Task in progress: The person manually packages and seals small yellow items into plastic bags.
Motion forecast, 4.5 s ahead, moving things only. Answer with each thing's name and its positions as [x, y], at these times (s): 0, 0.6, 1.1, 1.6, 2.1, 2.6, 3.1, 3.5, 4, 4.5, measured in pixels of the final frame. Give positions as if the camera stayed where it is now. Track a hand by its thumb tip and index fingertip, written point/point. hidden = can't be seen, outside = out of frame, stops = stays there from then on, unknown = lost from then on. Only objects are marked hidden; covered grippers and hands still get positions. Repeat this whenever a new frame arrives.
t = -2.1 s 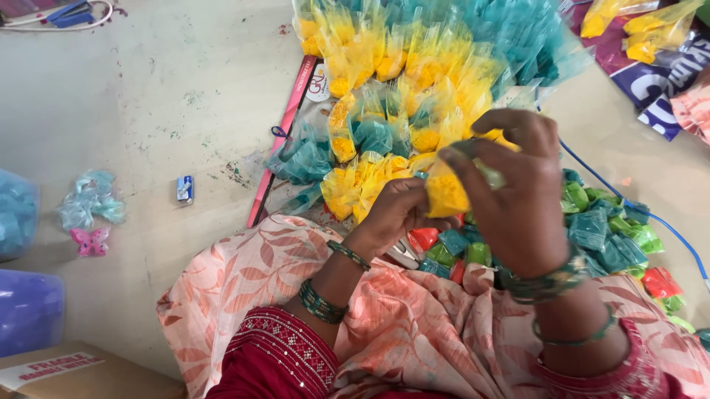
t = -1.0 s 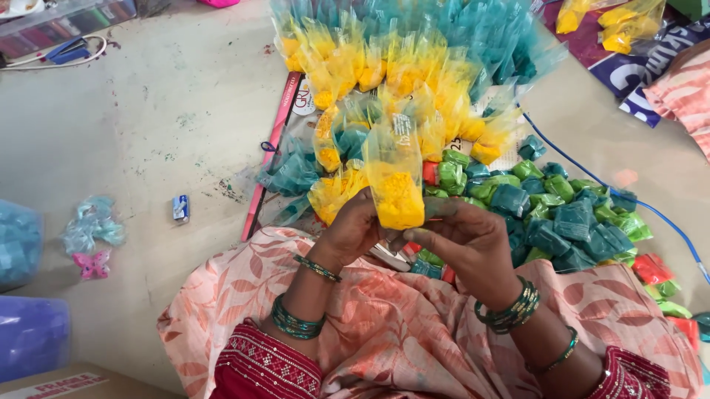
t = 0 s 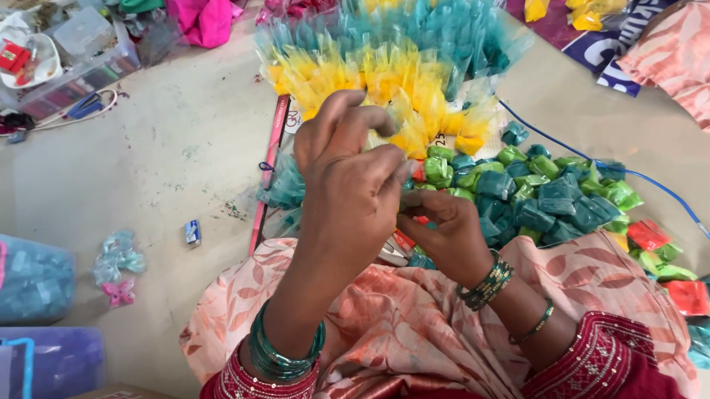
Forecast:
small plastic bag of yellow powder: hidden hidden hidden [389, 199] [404, 192] [410, 217] [418, 203] [411, 198] [407, 206] [406, 208]
left hand: [408, 166]/[396, 170] [417, 170]/[403, 173] [417, 175]/[400, 182] [411, 174]/[390, 170] [442, 176]/[414, 170] [433, 183]/[426, 174] [442, 158]/[417, 174] [414, 151]/[403, 155] [417, 145]/[400, 157] [422, 158]/[407, 153]
right hand: [398, 221]/[394, 206] [398, 229]/[400, 208] [402, 218]/[402, 198] [419, 204]/[424, 191] [426, 202]/[425, 187] [426, 202]/[431, 186] [431, 196]/[440, 183] [416, 209]/[422, 180] [419, 203]/[419, 183] [427, 199]/[427, 183]

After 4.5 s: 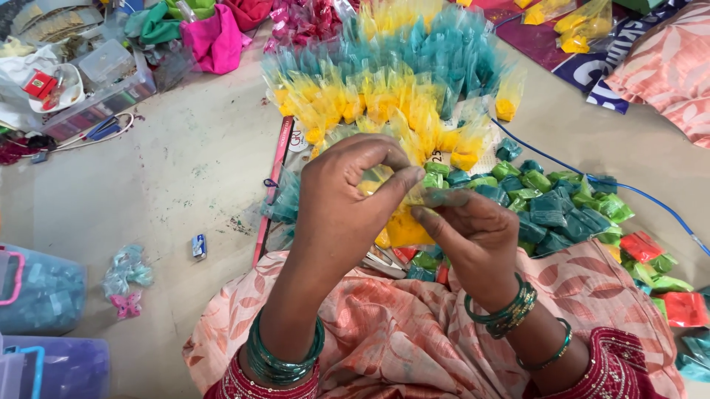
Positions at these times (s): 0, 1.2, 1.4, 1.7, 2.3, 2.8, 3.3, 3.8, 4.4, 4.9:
small plastic bag of yellow powder: [404, 225] [454, 209] [454, 209] [453, 208] [424, 221] [390, 204] [395, 172] [402, 175] [420, 179] [414, 170]
left hand: [417, 177]/[403, 172] [463, 248]/[437, 235] [460, 245]/[439, 237] [454, 240]/[433, 225] [427, 212]/[412, 187] [396, 182]/[384, 174] [405, 198]/[390, 190] [412, 201]/[394, 180] [423, 208]/[410, 195] [411, 203]/[399, 206]
right hand: [426, 217]/[425, 201] [496, 182]/[499, 166] [497, 185]/[504, 166] [488, 185]/[496, 178] [450, 196]/[459, 181] [417, 166]/[420, 152] [427, 160]/[430, 139] [415, 159]/[425, 151] [426, 153]/[434, 154] [425, 197]/[421, 153]

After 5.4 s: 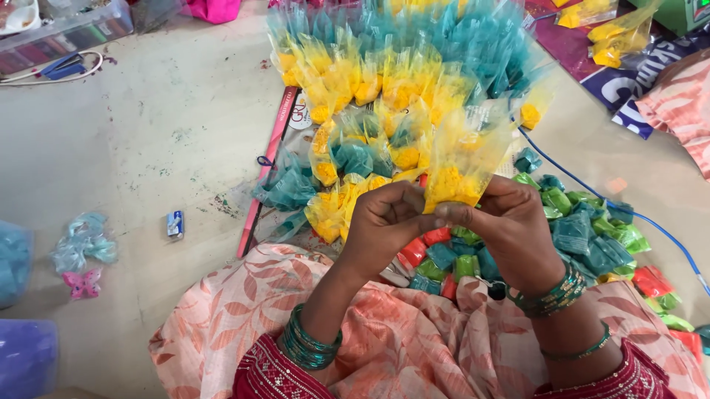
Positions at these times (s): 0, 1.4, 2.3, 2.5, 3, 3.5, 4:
small plastic bag of yellow powder: [455, 182] [423, 204] [434, 203] [434, 201] [420, 202] [424, 219] [424, 218]
left hand: [434, 219]/[423, 212] [410, 185]/[398, 184] [427, 199]/[413, 187] [426, 201]/[411, 189] [411, 190]/[401, 185] [415, 192]/[405, 186] [422, 194]/[410, 182]
right hand: [449, 210]/[441, 189] [419, 236]/[409, 217] [428, 233]/[416, 214] [430, 229]/[419, 212] [435, 215]/[437, 191] [443, 197]/[453, 186] [452, 197]/[451, 176]

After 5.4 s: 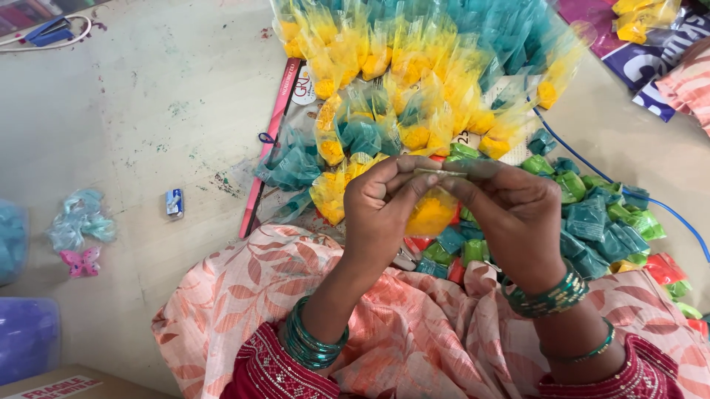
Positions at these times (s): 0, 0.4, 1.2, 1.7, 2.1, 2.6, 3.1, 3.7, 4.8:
small plastic bag of yellow powder: [430, 211] [442, 223] [431, 213] [408, 224] [404, 241] [394, 238] [400, 243] [393, 242] [399, 237]
left hand: [429, 178]/[435, 163] [423, 177]/[435, 168] [429, 181]/[430, 167] [371, 149]/[371, 137] [369, 147]/[370, 137] [374, 152]/[376, 145] stops
right hand: [455, 185]/[454, 170] [472, 180]/[458, 174] [452, 185]/[446, 174] [428, 214]/[429, 211] [398, 236]/[404, 234] [400, 237]/[407, 236] [405, 235]/[411, 236] [404, 235]/[410, 239] [410, 237]/[413, 242]

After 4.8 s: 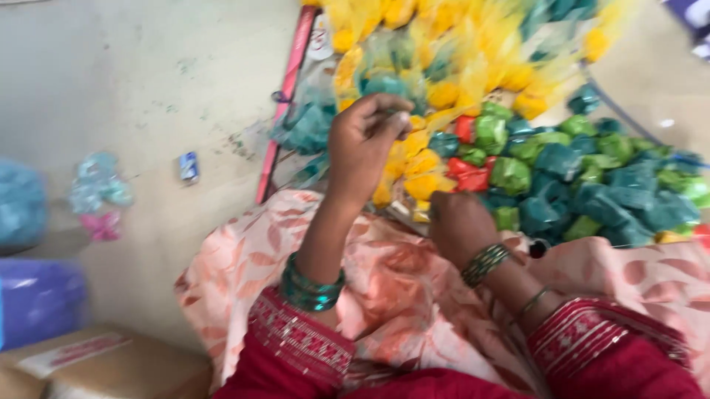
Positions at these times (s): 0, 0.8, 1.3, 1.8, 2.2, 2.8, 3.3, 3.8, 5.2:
small plastic bag of yellow powder: [424, 207] [435, 188] [450, 185] [441, 186] [443, 180] [447, 183] [446, 181] [444, 175] [440, 177]
left hand: [403, 118]/[407, 110] [443, 153]/[457, 147] [447, 152]/[452, 148] [442, 147]/[452, 147] [439, 141]/[449, 146] [445, 149]/[453, 147] [435, 145]/[446, 151] [446, 145]/[448, 145] [437, 148]/[445, 156]
right hand: [435, 207]/[438, 212] [461, 169]/[457, 171] [476, 155]/[472, 143] [475, 163]/[471, 150] [480, 165]/[469, 147] [478, 149]/[473, 137] [476, 169]/[462, 155] [462, 155]/[460, 140] [470, 165]/[467, 153]

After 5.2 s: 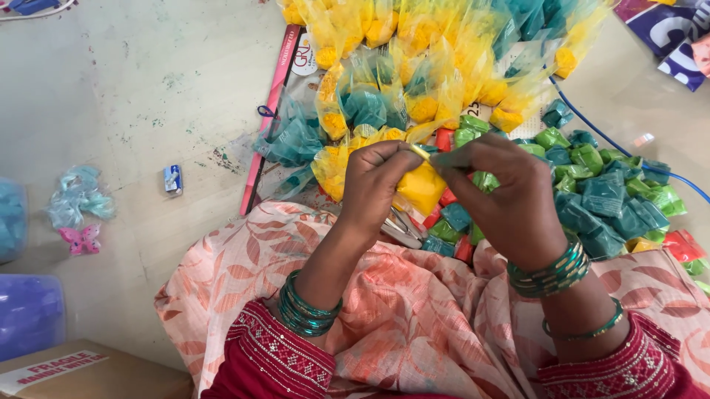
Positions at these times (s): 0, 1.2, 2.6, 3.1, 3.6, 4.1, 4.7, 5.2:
small plastic bag of yellow powder: [419, 185] [425, 173] [389, 154] [356, 146] [375, 161] [408, 180] [413, 172] [418, 168]
small metal stapler: [402, 228] [402, 228] [402, 228] [389, 232] [460, 208] [447, 207] [461, 203] [461, 196]
left hand: [416, 156]/[424, 163] [427, 155]/[426, 144] [393, 135]/[396, 129] [358, 124]/[363, 116] [380, 143]/[386, 138] [425, 173]/[429, 170] [433, 187]/[437, 161] [436, 182]/[433, 168]
right hand: [448, 173]/[444, 161] [455, 166]/[451, 155] [437, 168]/[430, 162] [389, 243]/[410, 225] [473, 189]/[442, 194] [434, 219]/[429, 194] [441, 214]/[440, 190] [442, 201]/[441, 183]

